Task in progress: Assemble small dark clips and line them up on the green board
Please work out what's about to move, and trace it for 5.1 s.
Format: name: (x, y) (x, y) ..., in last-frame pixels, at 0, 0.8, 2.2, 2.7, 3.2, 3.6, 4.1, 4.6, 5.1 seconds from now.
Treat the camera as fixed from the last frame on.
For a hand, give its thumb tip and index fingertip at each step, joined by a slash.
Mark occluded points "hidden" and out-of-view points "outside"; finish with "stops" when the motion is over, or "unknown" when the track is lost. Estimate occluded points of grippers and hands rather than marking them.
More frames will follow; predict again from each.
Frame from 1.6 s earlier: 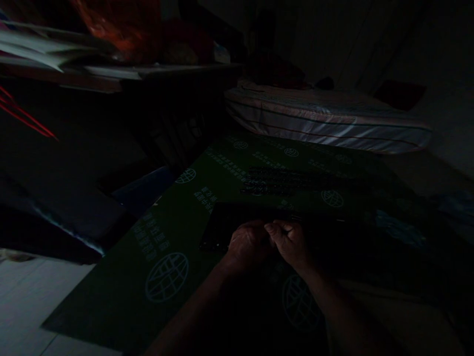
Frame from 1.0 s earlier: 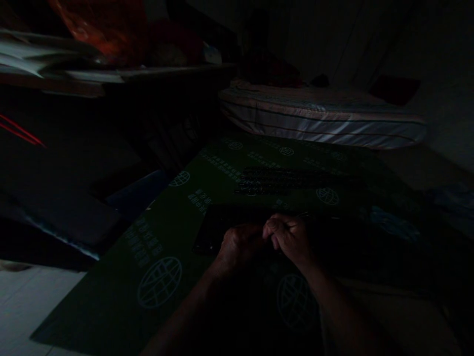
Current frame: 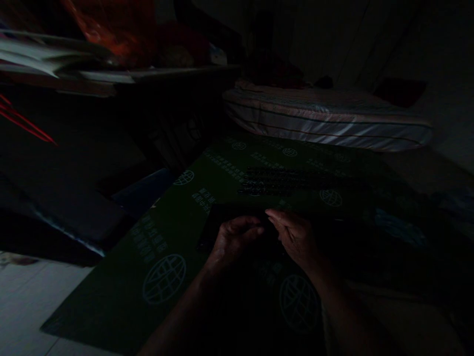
wire keycap puller: (283, 228) (277, 225) (276, 217) (276, 217) (275, 218) (275, 218) (314, 197) (310, 192) (310, 191)
small black keycap: (261, 223) (258, 223) (260, 216) (260, 217) (259, 218) (261, 221) (297, 198) (295, 196) (295, 195)
right hand: (274, 222)/(263, 215) (264, 231)/(256, 228) (263, 224)/(260, 220) (263, 224)/(260, 221) (262, 225)/(261, 225) (264, 229)/(260, 228) (298, 201)/(295, 198) stops

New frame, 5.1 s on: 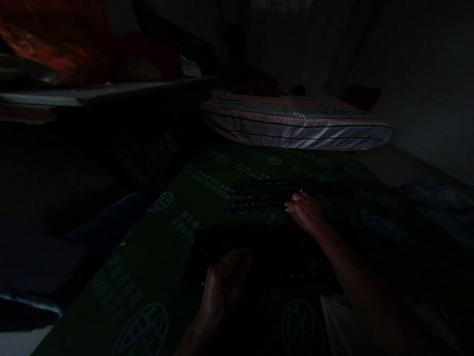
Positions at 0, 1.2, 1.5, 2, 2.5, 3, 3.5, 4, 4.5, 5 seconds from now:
wire keycap puller: (300, 202) (300, 202) (301, 202) (312, 217) (288, 250) (276, 256) (283, 254) (288, 253) (291, 244) (289, 250)
left hand: (248, 261)/(252, 255) (250, 260)/(253, 255) (249, 260)/(253, 255) (250, 260)/(254, 255) (252, 260)/(256, 256) (250, 262)/(257, 257) (263, 271)/(269, 265) (275, 265)/(274, 267) (273, 265)/(275, 263) (270, 260)/(271, 258)
right hand: (288, 210)/(289, 212) (288, 209)/(287, 209) (288, 208)/(287, 208) (299, 208)/(295, 220) (273, 243)/(275, 263) (257, 260)/(269, 274) (264, 253)/(278, 268) (271, 244)/(282, 267) (277, 242)/(278, 265) (273, 250)/(267, 260)

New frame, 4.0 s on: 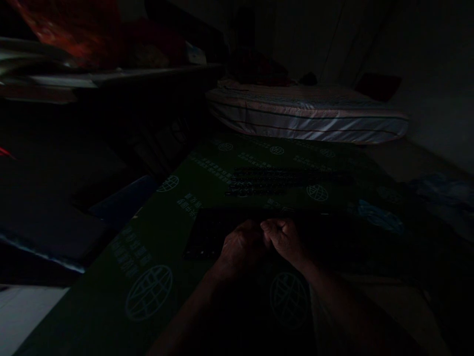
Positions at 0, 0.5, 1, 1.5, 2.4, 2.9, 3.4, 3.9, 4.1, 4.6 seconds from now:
small black keycap: hidden (262, 235) (257, 231) (257, 224) (251, 223) (262, 222) (289, 196) (289, 193) stops
left hand: (266, 242)/(266, 245) (264, 241)/(267, 240) (261, 236)/(263, 236) (257, 233)/(258, 229) (253, 227)/(252, 224) (255, 230)/(254, 224) (256, 233)/(258, 228) stops
right hand: (262, 221)/(272, 243) (267, 219)/(267, 240) (262, 225)/(257, 235) (262, 221)/(253, 217) (256, 230)/(249, 228) (267, 223)/(260, 220) (292, 198)/(287, 196) (291, 196)/(287, 192) stops

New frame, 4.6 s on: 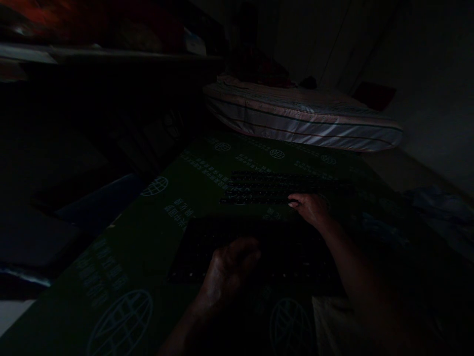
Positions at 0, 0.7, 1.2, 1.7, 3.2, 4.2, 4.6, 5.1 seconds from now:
wire keycap puller: hidden hidden (330, 222) (305, 254) (290, 251) (302, 246) (304, 249) (302, 241)
small black keycap: hidden hidden hidden hidden hidden (277, 260) (274, 256) (274, 249)
left hand: (257, 254)/(259, 247) (257, 254)/(259, 247) (260, 254)/(260, 246) (260, 254)/(262, 246) (275, 264)/(274, 262) (275, 261)/(278, 259) (274, 257)/(277, 256) (271, 255)/(270, 249)
right hand: (291, 204)/(287, 198) (291, 202)/(290, 197) (319, 214)/(304, 214) (287, 250)/(286, 257) (272, 249)/(280, 263) (290, 236)/(285, 254) (286, 241)/(278, 253) (308, 224)/(285, 237)

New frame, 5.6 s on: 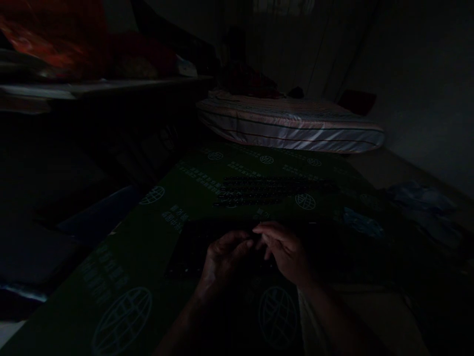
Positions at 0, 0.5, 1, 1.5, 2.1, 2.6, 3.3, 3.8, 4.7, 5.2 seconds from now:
wire keycap puller: (277, 240) (269, 247) (271, 238) hidden hidden hidden hidden hidden (301, 234) (280, 242)
small black keycap: (253, 236) (248, 239) (252, 240) (288, 202) (284, 202) (284, 201) (285, 201) (284, 200) hidden hidden
right hand: (265, 237)/(253, 233) (253, 249)/(245, 242) (256, 245)/(249, 242) (289, 206)/(285, 202) (287, 204)/(282, 200) (286, 204)/(281, 199) (286, 204)/(281, 198) (286, 204)/(282, 198) (281, 234)/(283, 241) (263, 248)/(272, 256)

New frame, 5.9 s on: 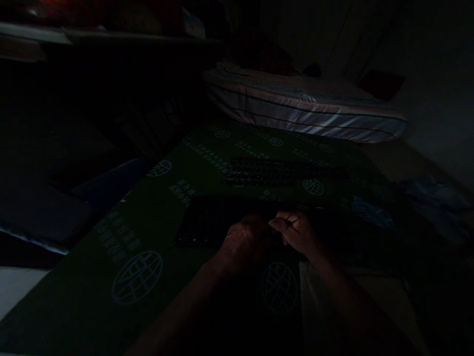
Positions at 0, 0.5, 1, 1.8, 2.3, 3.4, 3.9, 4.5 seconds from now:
wire keycap puller: (287, 223) (292, 221) (298, 217) (299, 216) (283, 220) hidden hidden hidden
small black keycap: hidden hidden (278, 227) (275, 219) (266, 216) (302, 188) (298, 184) (295, 184)
left hand: (267, 237)/(272, 232) (277, 237)/(277, 236) (276, 232)/(279, 230) (274, 231)/(277, 220) (268, 221)/(266, 217) (267, 223)/(268, 218) stops
right hand: (268, 221)/(276, 234) (278, 212)/(282, 229) (287, 207)/(282, 223) (286, 208)/(280, 215) (273, 224)/(263, 216) (302, 191)/(299, 188) (299, 187)/(296, 184) (298, 186)/(294, 182)

